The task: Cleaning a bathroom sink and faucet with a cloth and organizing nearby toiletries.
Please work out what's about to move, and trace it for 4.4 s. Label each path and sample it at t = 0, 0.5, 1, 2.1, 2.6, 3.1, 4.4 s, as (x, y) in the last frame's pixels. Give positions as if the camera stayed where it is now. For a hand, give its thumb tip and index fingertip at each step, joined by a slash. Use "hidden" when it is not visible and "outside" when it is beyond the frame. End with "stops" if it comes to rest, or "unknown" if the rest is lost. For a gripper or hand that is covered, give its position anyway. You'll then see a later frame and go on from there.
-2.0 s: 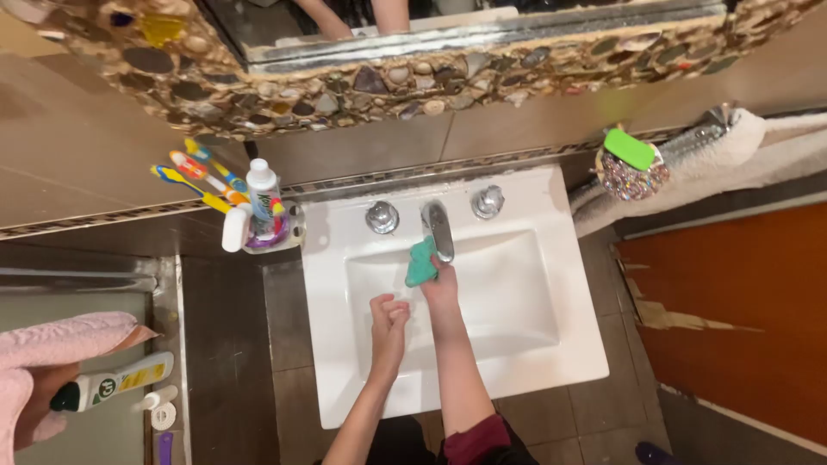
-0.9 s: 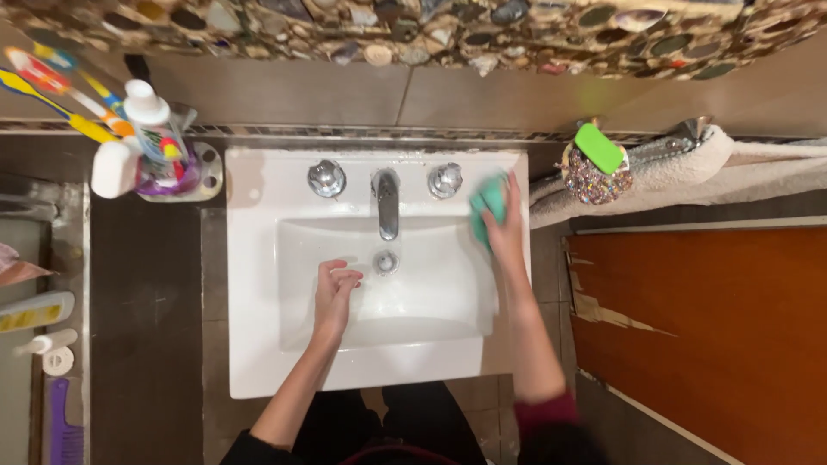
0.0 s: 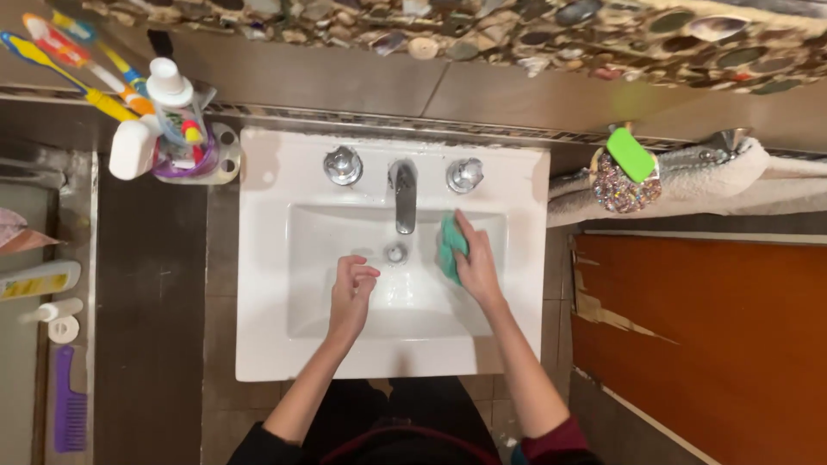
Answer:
green cleaning cloth: (452, 247) (428, 250) (427, 282) stops
white towel with pink trim: (717, 183) (717, 183) (717, 183) (717, 183) (704, 203) (746, 225) (747, 196)
left hand: (369, 279)/(363, 263) (352, 297)/(346, 283) (353, 306)/(351, 292) (555, 306)/(556, 293) (615, 223)/(612, 218) (724, 211)/(695, 206) (700, 249)/(691, 234)
right hand: (460, 254)/(459, 212) (429, 230)/(423, 201) (424, 281)/(405, 251) (632, 277)/(625, 262) (650, 231)/(629, 217) (718, 212)/(694, 189) (686, 197)/(666, 184)

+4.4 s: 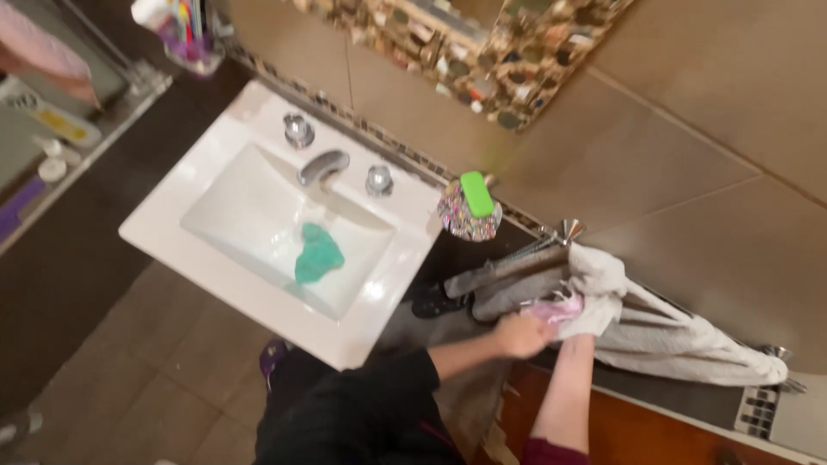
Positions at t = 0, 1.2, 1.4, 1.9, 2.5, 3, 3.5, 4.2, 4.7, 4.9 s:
white towel with pink trim: (620, 316) (619, 308) (621, 311) (608, 312) (549, 288) stops
orange and white toothbrush: (194, 0) (194, 0) (194, 0) (194, 0) (194, 0) (194, 0) outside (121, 77) (269, 287) (291, 255)
left hand: (551, 328)/(554, 319) (568, 279)/(547, 274) (571, 282)/(548, 271) (516, 299)/(504, 270) (139, 88)/(119, 63) outside outside outside (232, 218)/(239, 208) (223, 220)/(227, 212)
right hand: (559, 284)/(554, 273) (548, 281)/(545, 275) (534, 292)/(551, 278) (537, 327)/(542, 308) (312, 255)/(310, 239) (150, 159)/(158, 150) (149, 136)/(161, 119) (89, 74)/(131, 48) (264, 267)/(250, 264) (265, 258)/(288, 243)

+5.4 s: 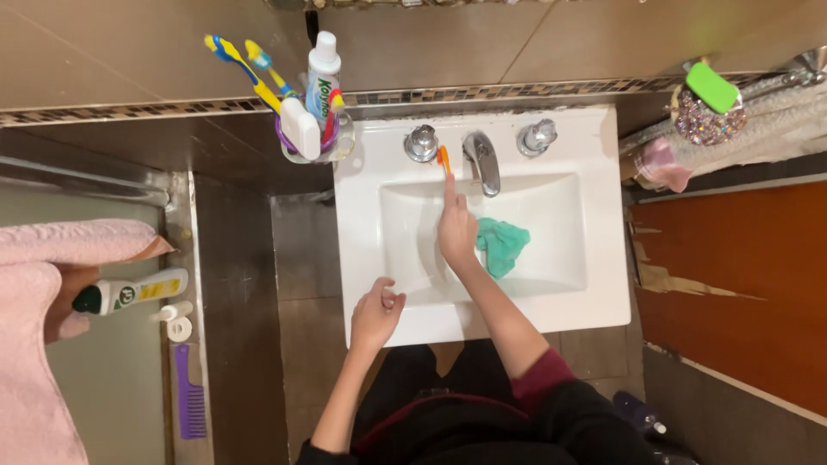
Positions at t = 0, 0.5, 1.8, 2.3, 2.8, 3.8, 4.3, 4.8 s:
orange and white toothbrush: (448, 181) (444, 164) (461, 241) (464, 185) (481, 173) (502, 177) (515, 174) (496, 166)
left hand: (403, 296)/(393, 284) (399, 299)/(390, 288) (417, 280)/(411, 277) (410, 296)/(404, 296) (409, 306)/(405, 306) (481, 285)/(480, 285) (500, 307)/(495, 307) (485, 175)/(476, 171)
right hand: (452, 209)/(454, 168) (448, 203)/(451, 161) (468, 252)/(461, 221) (475, 216)/(470, 182) (508, 202)/(501, 189) (526, 191)/(498, 173) (536, 185)/(508, 168) (522, 182)/(498, 162)

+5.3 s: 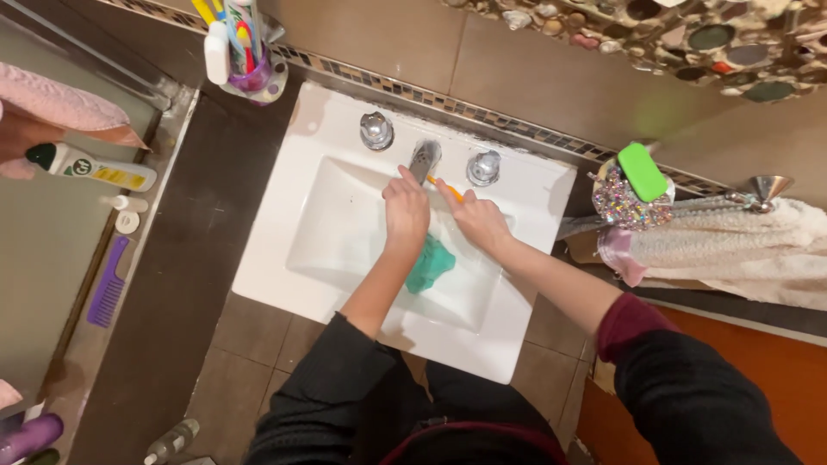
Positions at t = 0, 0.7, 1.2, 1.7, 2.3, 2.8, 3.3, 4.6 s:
orange and white toothbrush: (450, 190) (424, 179) (406, 170) (403, 170) (406, 169) (408, 168) (408, 164) (437, 170)
left hand: (410, 195)/(397, 166) (413, 202)/(403, 170) (414, 207)/(406, 175) (410, 206)/(404, 173) (403, 201)/(399, 167) (412, 204)/(407, 181) (411, 207)/(406, 171) (411, 207)/(409, 180)
right hand: (457, 208)/(435, 177) (431, 213)/(422, 183) (409, 215)/(405, 204) (405, 212)/(399, 201) (413, 223)/(406, 195) (410, 215)/(405, 210) (411, 212)/(407, 195) (421, 210)/(447, 176)

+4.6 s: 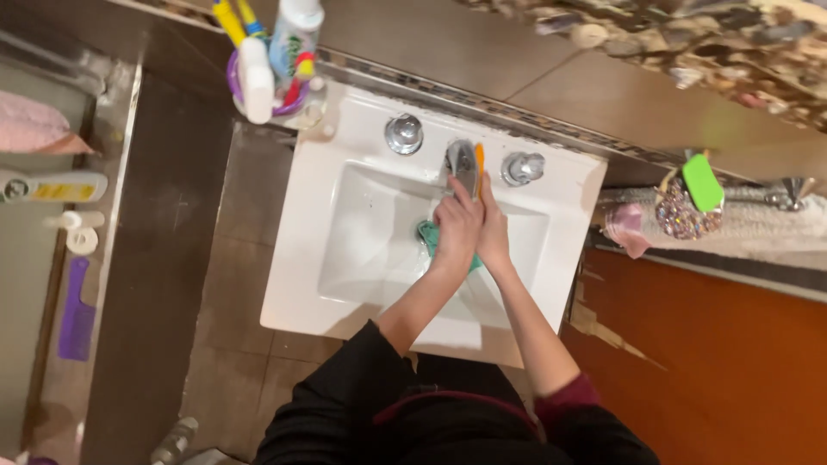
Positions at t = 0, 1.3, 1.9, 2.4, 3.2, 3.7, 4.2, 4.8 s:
orange and white toothbrush: (481, 171) (497, 194) (540, 173) (536, 185) (532, 206) (548, 159) (581, 166) (545, 146)
right hand: (467, 214)/(492, 176) (499, 231)/(506, 194) (528, 225)/(551, 185) (523, 231)/(545, 188) (532, 242)/(541, 200) (567, 189)/(541, 151) (590, 185)/(569, 158) (560, 158)/(532, 138)

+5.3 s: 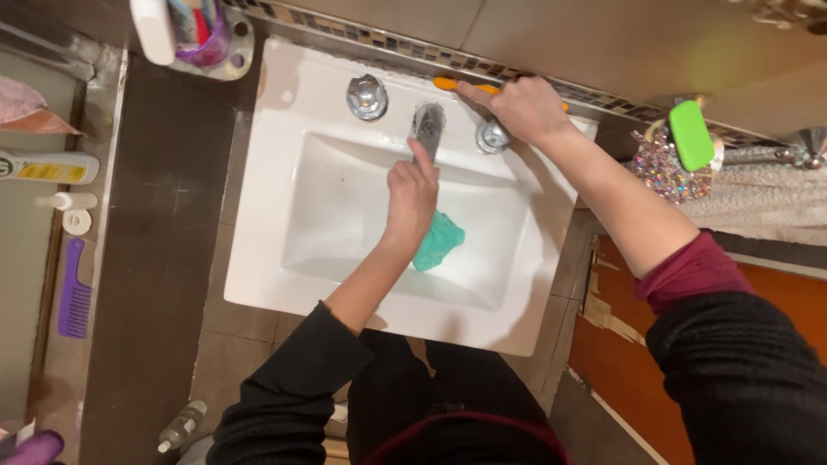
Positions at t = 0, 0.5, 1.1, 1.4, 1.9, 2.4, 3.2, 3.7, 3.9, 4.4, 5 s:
orange and white toothbrush: (478, 89) (432, 81) (384, 69) (389, 69) (391, 79) (339, 52) (408, 114) (380, 145) (376, 146) (370, 124) (372, 151)
left hand: (429, 167)/(408, 139) (431, 163)/(407, 137) (420, 171)/(413, 140) (419, 173)/(416, 139) (432, 166)/(412, 139) (426, 169)/(413, 140) (420, 190)/(403, 150) (269, 225)/(269, 201) (238, 218)/(242, 196) (255, 208)/(261, 188) (253, 218)/(259, 198)
right hand: (501, 98)/(461, 78) (445, 107)/(405, 76) (415, 87)/(371, 57) (416, 85)/(371, 56) (433, 97)/(398, 74) (385, 63)/(345, 46) (420, 120)/(408, 108) (378, 165)/(385, 134) (367, 169)/(385, 141) (360, 157)/(377, 131) (365, 177)/(374, 154)

